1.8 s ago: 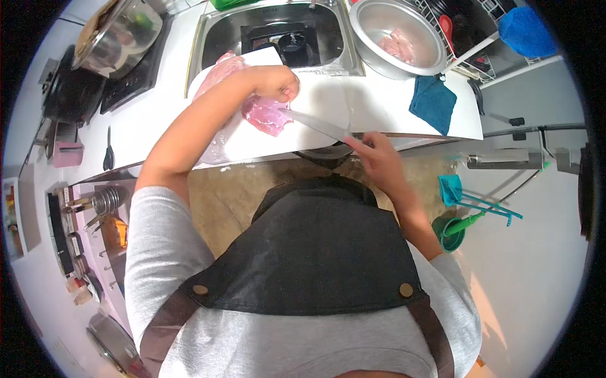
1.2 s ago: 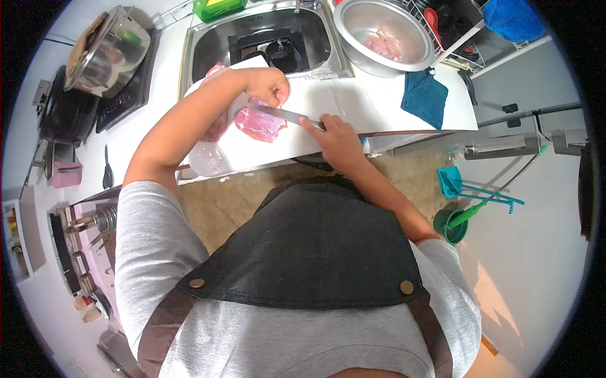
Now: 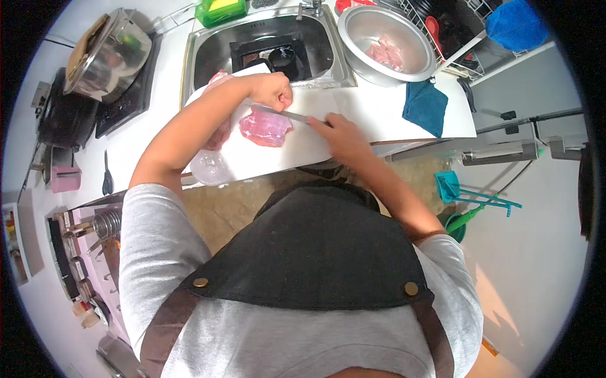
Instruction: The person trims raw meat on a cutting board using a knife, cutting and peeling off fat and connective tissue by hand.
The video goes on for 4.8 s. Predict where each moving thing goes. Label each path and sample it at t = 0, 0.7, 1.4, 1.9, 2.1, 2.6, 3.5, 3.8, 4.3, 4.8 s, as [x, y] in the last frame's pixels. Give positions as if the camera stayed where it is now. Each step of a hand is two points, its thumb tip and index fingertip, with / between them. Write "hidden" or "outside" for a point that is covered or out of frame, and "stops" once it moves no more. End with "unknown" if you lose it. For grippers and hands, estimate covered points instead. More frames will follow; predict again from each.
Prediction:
kitchen knife with grey handle: [297, 117] [341, 121] [362, 134] [340, 131] [342, 130] [344, 133] [354, 139] [352, 138] [317, 124] [308, 138]
smaller piece of raw meat: [265, 128] [266, 125] [266, 125] [268, 132] [267, 131] [268, 131] [268, 95] [277, 114] [286, 111] [288, 113]
small scrap of meat trimming: [286, 101] [280, 61] hidden hidden hidden hidden hidden hidden hidden hidden
left hand: [276, 109]/[276, 106] [274, 68]/[271, 66] [270, 47]/[273, 46] [258, 134]/[262, 116] [262, 128]/[257, 120] [261, 107]/[264, 94] [254, 93]/[252, 89] [268, 150]/[264, 148] [290, 115]/[288, 105] [284, 114]/[282, 111]
right hand: [335, 136]/[314, 121] [368, 148]/[356, 128] [373, 169]/[373, 147] [359, 162]/[355, 140] [361, 162]/[357, 140] [363, 166]/[359, 144] [369, 174]/[369, 152] [369, 174]/[369, 150] [333, 151]/[330, 129] [317, 168]/[317, 146]

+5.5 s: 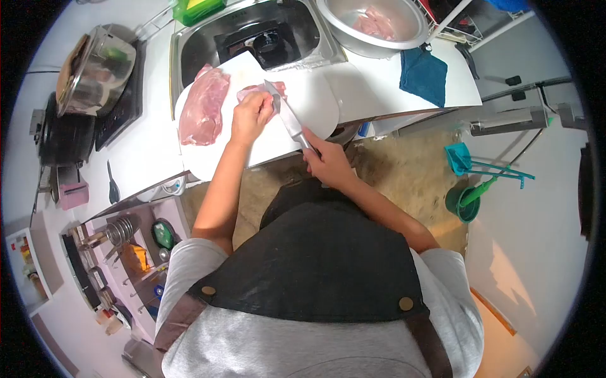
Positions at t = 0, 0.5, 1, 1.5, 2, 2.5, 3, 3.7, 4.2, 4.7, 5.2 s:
kitchen knife with grey handle: [293, 124] [306, 97] [288, 65] [288, 65] [288, 65] [288, 65] [288, 65] [298, 98] [280, 109] [298, 113] [296, 118]
smaller piece of raw meat: [268, 94] [267, 100] [267, 105] [261, 106] [263, 105] [264, 104] [255, 105] [270, 99] [266, 101] [275, 103] [273, 103]
left hand: [270, 100]/[268, 97] [258, 97]/[255, 96] [262, 92]/[261, 93] [256, 93]/[257, 95] [252, 92]/[257, 97] [258, 101]/[258, 102] [240, 128]/[238, 127] [266, 104]/[266, 101] [267, 107]/[263, 101] [278, 110]/[278, 99] [271, 103]/[266, 103]
right hand: [306, 153]/[304, 130] [318, 124]/[317, 102] [266, 107]/[266, 95] [267, 108]/[270, 100] [270, 108]/[269, 98] [269, 99]/[269, 99] [268, 98]/[266, 99] [310, 133]/[320, 116] [290, 143]/[298, 122] [305, 145]/[313, 125] [304, 150]/[310, 124]

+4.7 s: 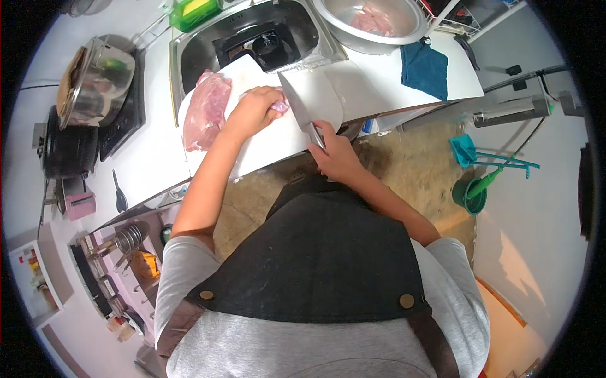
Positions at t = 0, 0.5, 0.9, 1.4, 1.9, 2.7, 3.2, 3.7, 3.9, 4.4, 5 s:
kitchen knife with grey handle: [302, 114] [300, 119] [290, 124] [288, 132] [285, 119] [291, 137] [280, 121] [276, 122] [258, 110] [295, 90] [274, 102]
smaller piece of raw meat: [278, 105] [276, 105] [264, 117] [259, 114] [263, 115] [259, 110] [258, 113] [256, 112] [255, 112] [259, 108] [267, 104]
left hand: [281, 112]/[280, 100] [274, 105]/[270, 106] [268, 104]/[265, 99] [264, 99]/[265, 91] [264, 102]/[264, 96] [250, 101]/[249, 93] [249, 101]/[250, 93] [242, 99]/[242, 90] [245, 100]/[245, 90] [238, 106]/[240, 102] [267, 115]/[253, 111]
right hand: [311, 146]/[317, 125] [309, 150]/[314, 125] [299, 157]/[296, 125] [300, 161]/[300, 127] [295, 151]/[295, 120] [305, 167]/[302, 133] [298, 159]/[297, 124] [294, 158]/[292, 123] [276, 145]/[274, 111] [313, 125]/[310, 92] [294, 142]/[291, 108]

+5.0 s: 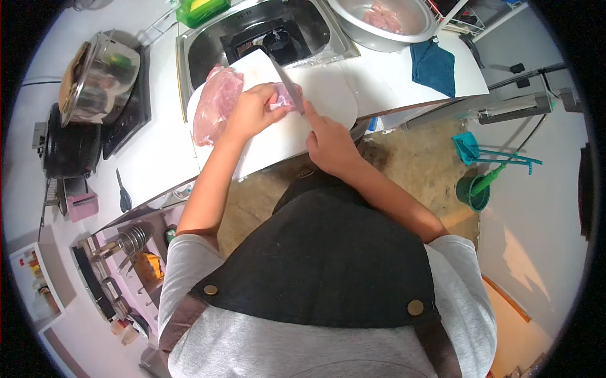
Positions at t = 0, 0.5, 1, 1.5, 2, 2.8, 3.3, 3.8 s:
kitchen knife with grey handle: [294, 94] [308, 107] [290, 113] [285, 115] [281, 114] [303, 95] [291, 122] [300, 145]
smaller piece of raw meat: [283, 97] [287, 101] [284, 101] [280, 104] [273, 106] [279, 101] stops
left hand: [283, 109]/[269, 104] [287, 105]/[288, 99] [275, 94]/[276, 90] [276, 94]/[279, 89] [262, 92]/[269, 85] [270, 98]/[271, 97] [269, 112]/[265, 111] [272, 118]/[268, 117]
right hand: [312, 136]/[308, 102] [321, 141]/[321, 108] [294, 153]/[302, 119] [281, 142]/[292, 121] [281, 140]/[290, 120] [306, 114]/[315, 103] [296, 145]/[303, 132] [316, 176]/[319, 160]

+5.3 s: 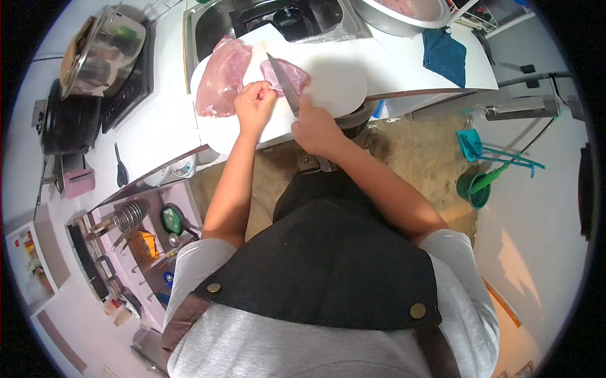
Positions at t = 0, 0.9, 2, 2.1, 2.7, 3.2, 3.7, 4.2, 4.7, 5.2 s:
kitchen knife with grey handle: [293, 97] [343, 96] [373, 91] [383, 90] [356, 81] [338, 74] [322, 74] [315, 69] [301, 66] [297, 65]
small scrap of meat trimming: hidden [250, 35] [286, 9] outside hidden hidden hidden hidden hidden hidden
left hand: [268, 90]/[268, 88] [242, 35]/[249, 35] [274, 0]/outside outside [273, 88]/[271, 82] [265, 86]/[264, 81] [271, 87]/[272, 83] [269, 86]/[269, 80] [267, 84]/[267, 75] [264, 84]/[265, 75]
right hand: [299, 124]/[305, 110] [348, 121]/[355, 114] [377, 123]/[378, 107] [389, 106]/[389, 88] [368, 105]/[364, 86] [378, 77]/[353, 72] [356, 73]/[331, 74] [342, 71]/[321, 72] [329, 68]/[309, 68] [318, 72]/[300, 71]

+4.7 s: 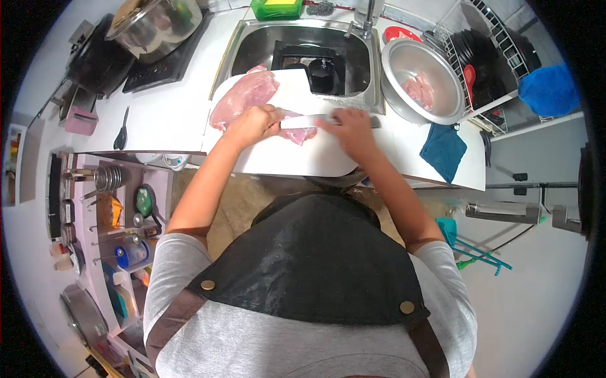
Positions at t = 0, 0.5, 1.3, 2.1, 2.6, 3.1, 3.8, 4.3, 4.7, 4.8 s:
kitchen knife with grey handle: [312, 121] [310, 118] [340, 105] [359, 141] [356, 131] [337, 159] [292, 153] [314, 152] [362, 163] [363, 162]
smaller piece of raw meat: [298, 128] [295, 128] [283, 125] [309, 122] [317, 121] [291, 134] [293, 132] [293, 133] [303, 110] [313, 97]
left hand: [278, 125]/[282, 117] [276, 125]/[280, 116] [261, 117]/[261, 117] [290, 118]/[292, 119] [308, 107]/[310, 109] [272, 136]/[273, 138] [275, 145]/[273, 140] [284, 142]/[287, 138] [302, 100]/[302, 100] [308, 87]/[311, 85]
right hand: [336, 132]/[319, 126] [325, 131]/[310, 125] [357, 134]/[348, 116] [363, 158]/[362, 142] [355, 152]/[358, 130] [337, 176]/[334, 150] [294, 171]/[301, 162] [311, 169]/[320, 161] [356, 176]/[359, 171] [357, 176]/[361, 171]

